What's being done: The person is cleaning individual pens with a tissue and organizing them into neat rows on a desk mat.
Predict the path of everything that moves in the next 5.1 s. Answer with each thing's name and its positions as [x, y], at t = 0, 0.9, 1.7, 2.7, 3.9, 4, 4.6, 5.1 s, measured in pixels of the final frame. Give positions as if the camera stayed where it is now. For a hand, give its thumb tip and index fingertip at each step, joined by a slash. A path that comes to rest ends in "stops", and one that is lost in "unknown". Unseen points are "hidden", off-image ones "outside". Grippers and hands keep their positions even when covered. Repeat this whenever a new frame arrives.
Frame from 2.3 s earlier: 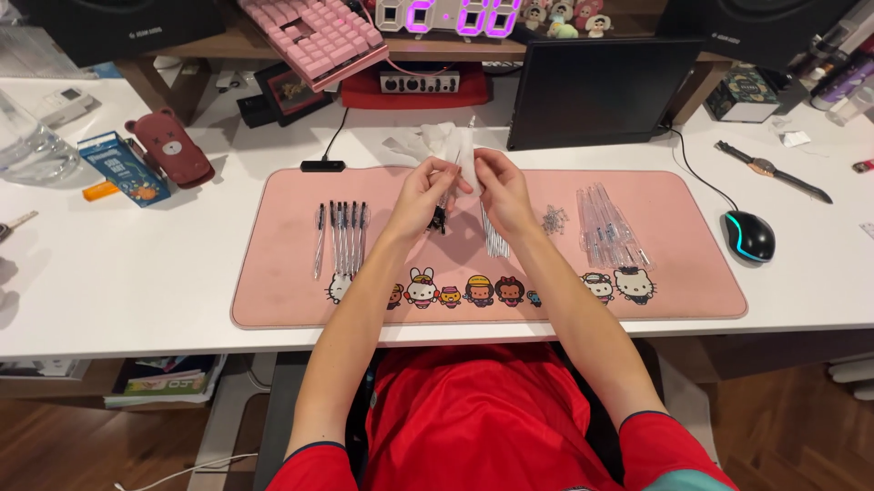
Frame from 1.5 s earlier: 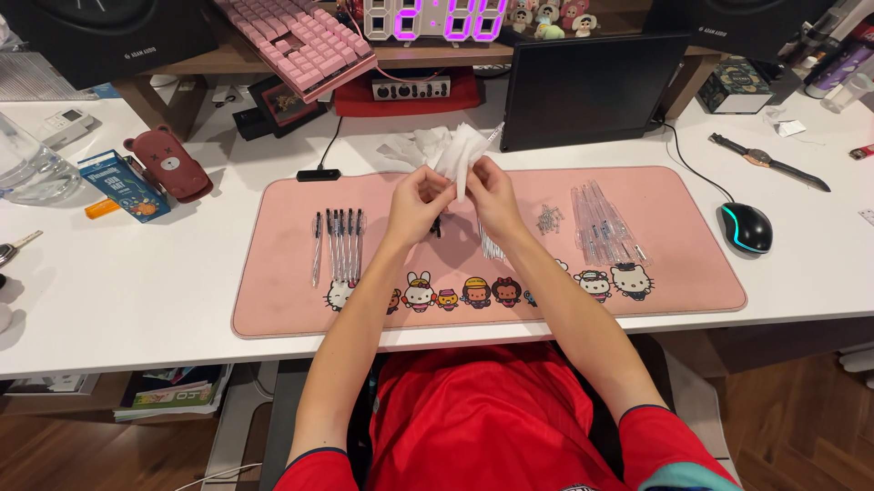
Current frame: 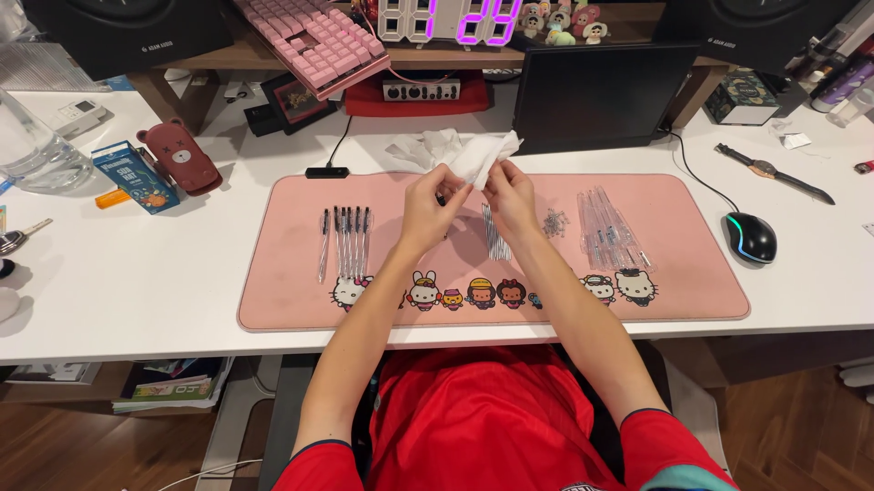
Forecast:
white tissue: [483, 154] [503, 147] [492, 152] [498, 149] [501, 146] [498, 147] [506, 146] [490, 151]
left hand: [471, 186]/[462, 186] [475, 186]/[465, 186] [473, 186]/[462, 186] [459, 166]/[459, 163] [478, 192]/[475, 185] stops
right hand: [492, 160]/[486, 158] [515, 148]/[508, 143] [500, 154]/[493, 147] [512, 153]/[507, 145] [504, 151]/[500, 150] [500, 152]/[496, 150] [508, 145]/[503, 140] [491, 156]/[488, 152]

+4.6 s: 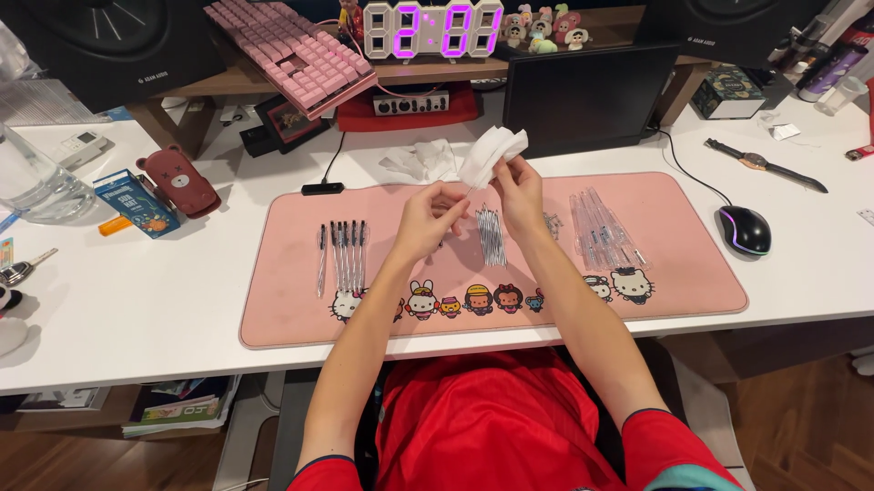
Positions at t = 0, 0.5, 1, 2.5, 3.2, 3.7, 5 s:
white tissue: [492, 154] [477, 160] [473, 163] [474, 162] [497, 152] [497, 155] [464, 168]
right hand: [494, 153]/[488, 148] [478, 165]/[475, 161] [470, 168]/[468, 162] [476, 164]/[474, 160] [501, 155]/[496, 152] [500, 158]/[498, 152] [462, 174]/[460, 166]

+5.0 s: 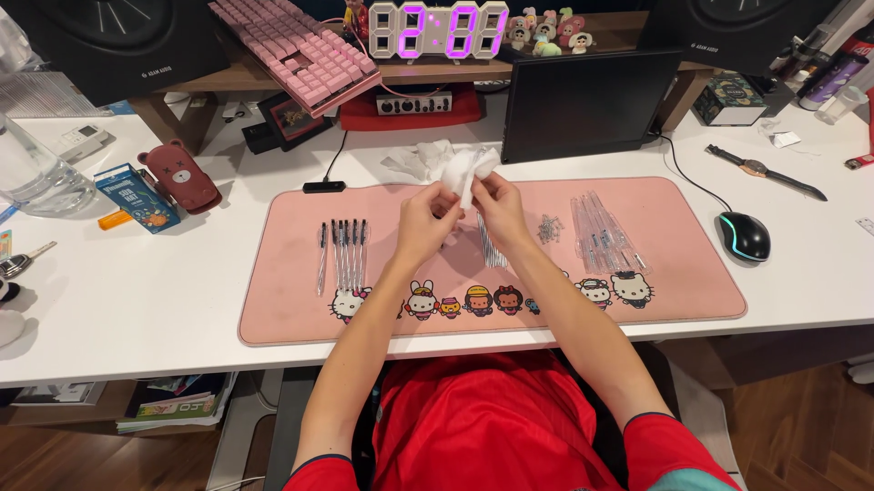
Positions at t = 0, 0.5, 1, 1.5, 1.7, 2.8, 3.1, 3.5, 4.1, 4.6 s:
white tissue: [468, 170] [442, 191] [446, 202] [445, 202] [439, 206] [455, 194] [452, 194] [449, 195] [461, 188] [548, 159]
clear pen barrel: hidden hidden hidden hidden [410, 168] [423, 174] [421, 172] [420, 173] [384, 168] [401, 158]
left hand: [463, 208]/[459, 204] [442, 183]/[414, 160] [446, 182]/[441, 184] [446, 180]/[442, 175] [420, 166]/[422, 164] [417, 166]/[420, 161] [422, 168]/[423, 170] [422, 168]/[420, 174] [378, 157]/[387, 161] [397, 162]/[407, 166]
right hand: [466, 177]/[464, 168] [439, 204]/[436, 197] [438, 205]/[432, 196] [437, 206]/[433, 200] [437, 211]/[434, 207] [451, 197]/[449, 193] [451, 198]/[448, 194] [446, 199]/[443, 193] [461, 191]/[460, 186] [549, 166]/[552, 165]

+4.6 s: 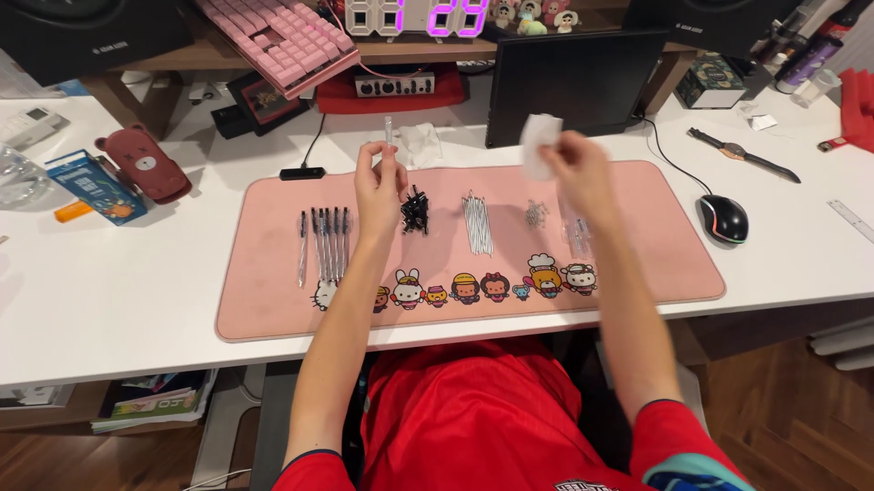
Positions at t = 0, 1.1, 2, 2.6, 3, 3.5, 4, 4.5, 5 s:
white tissue: [539, 143] [618, 189] stops
clear pen barrel: [388, 142] [401, 151] [405, 152] [404, 152] [406, 153] [406, 153] [407, 154] [419, 160] [415, 160]
left hand: [384, 146]/[394, 150] [397, 158]/[403, 157] [404, 157]/[407, 157] [405, 157]/[406, 158] [405, 157]/[407, 158] [405, 158]/[407, 159] [406, 161]/[412, 161] [426, 168]/[432, 171] [422, 167]/[427, 170]
right hand: [539, 150]/[542, 149] [553, 178]/[557, 175] [530, 218]/[537, 218] [538, 216]/[540, 215] [538, 213]/[540, 211] [530, 212]/[539, 212] [527, 203]/[533, 204] [517, 212]/[514, 198] [519, 222]/[496, 212]

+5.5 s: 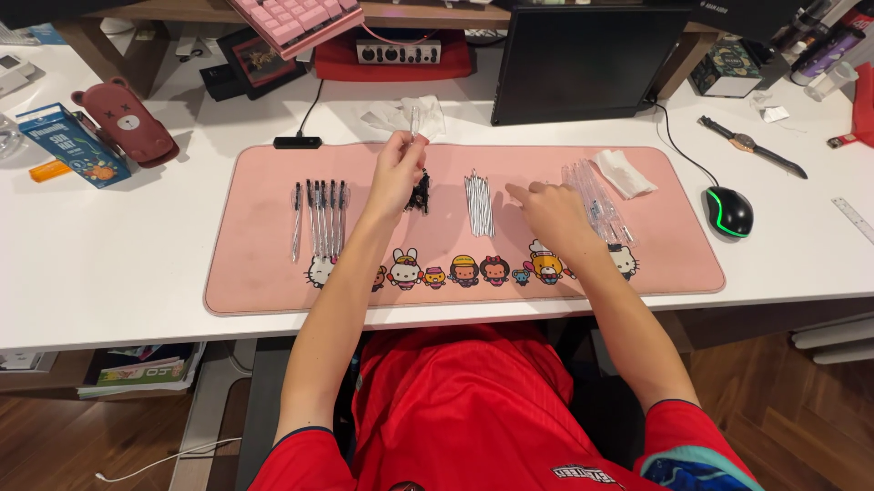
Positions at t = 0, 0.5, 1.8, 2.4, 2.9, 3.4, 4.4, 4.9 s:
white tissue: [624, 173] [624, 173] [624, 173] [619, 168] [616, 164] [609, 162] [641, 177] [641, 177]
clear pen barrel: [414, 131] [445, 151] [458, 172] [442, 151] [429, 151] hidden hidden hidden
small metal pen tip: hidden [488, 141] [475, 146] [451, 126] [436, 126] hidden hidden hidden
left hand: [419, 138]/[426, 142] [443, 155]/[454, 167] [456, 171]/[464, 166] [440, 156]/[440, 145] [431, 154]/[427, 146] [382, 178]/[372, 167] [438, 170]/[433, 171] [435, 167]/[433, 168]
right hand: [527, 207]/[512, 195] [494, 126]/[491, 126] [482, 143]/[479, 144] [596, 142]/[601, 132] [627, 172]/[633, 163] [616, 169]/[621, 159] [496, 192]/[499, 195] [494, 197]/[500, 199]

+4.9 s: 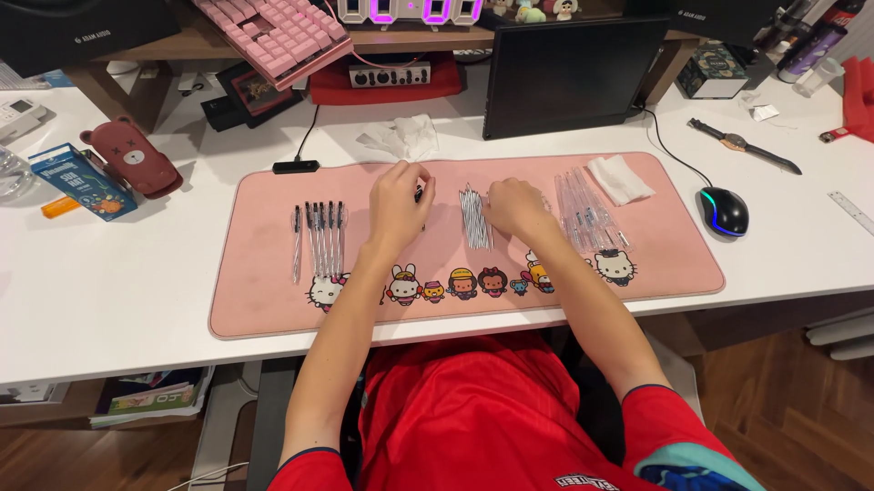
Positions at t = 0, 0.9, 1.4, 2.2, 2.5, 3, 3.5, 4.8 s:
white tissue: [619, 180] [619, 180] [619, 180] [495, 129] [441, 148] [465, 146] stops
thin white pen refill: hidden [469, 169] [443, 174] [439, 172] [440, 180] [453, 185] [458, 181] [446, 180]
left hand: [430, 181]/[427, 182] [462, 189]/[474, 201] [444, 176]/[454, 181] [442, 173]/[446, 166] [450, 176]/[448, 173] [461, 186]/[462, 181] [459, 185]/[459, 180] [446, 171]/[450, 175]
right hand: [490, 207]/[496, 209] [469, 175]/[469, 176] [561, 149]/[566, 138] [499, 138]/[496, 131] [449, 164]/[442, 160] [469, 153]/[467, 160] [478, 147]/[471, 152] [478, 150]/[471, 150]

